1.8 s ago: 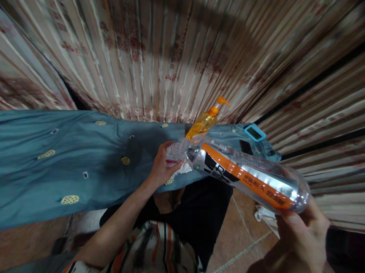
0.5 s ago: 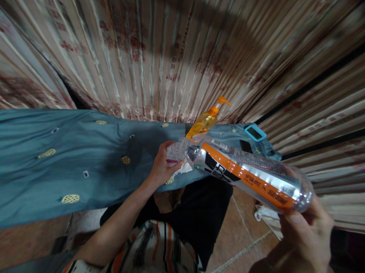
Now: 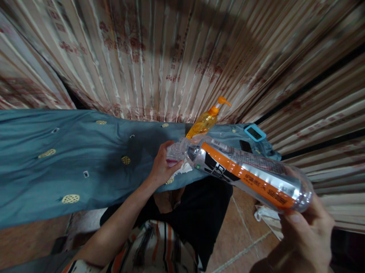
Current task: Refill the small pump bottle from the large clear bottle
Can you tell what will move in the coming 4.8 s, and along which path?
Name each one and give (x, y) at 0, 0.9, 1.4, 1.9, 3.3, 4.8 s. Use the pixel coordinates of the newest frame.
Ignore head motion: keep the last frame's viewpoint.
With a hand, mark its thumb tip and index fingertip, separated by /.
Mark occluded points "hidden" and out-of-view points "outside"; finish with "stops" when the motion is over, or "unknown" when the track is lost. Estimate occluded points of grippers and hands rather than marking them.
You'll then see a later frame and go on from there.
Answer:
large clear bottle with orange label: (250, 174) (250, 172) (249, 171) (249, 171) (249, 170) (247, 165)
right hand: (284, 205)/(293, 175) (279, 200)/(282, 172) (278, 199)/(285, 168) (277, 199)/(288, 166) (278, 199)/(294, 163) (272, 196)/(295, 159)

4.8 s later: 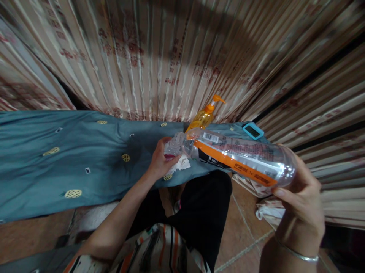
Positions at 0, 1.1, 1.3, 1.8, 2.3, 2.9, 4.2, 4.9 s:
right hand: (263, 184)/(284, 149) (265, 181)/(282, 146) (266, 181)/(281, 147) (269, 182)/(278, 148) (264, 177)/(277, 146) (260, 177)/(279, 149) (263, 177)/(284, 145) (265, 174)/(288, 142)

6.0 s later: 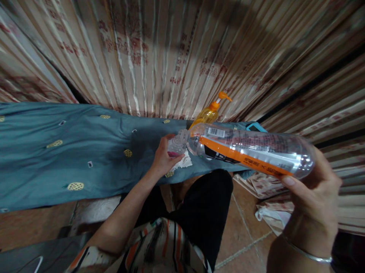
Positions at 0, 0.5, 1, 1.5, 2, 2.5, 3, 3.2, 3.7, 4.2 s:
right hand: (271, 175)/(300, 141) (272, 173)/(300, 139) (273, 173)/(301, 140) (271, 172)/(302, 139) (271, 173)/(302, 137) (271, 171)/(301, 136) (271, 171)/(302, 135) (272, 171)/(304, 135) stops

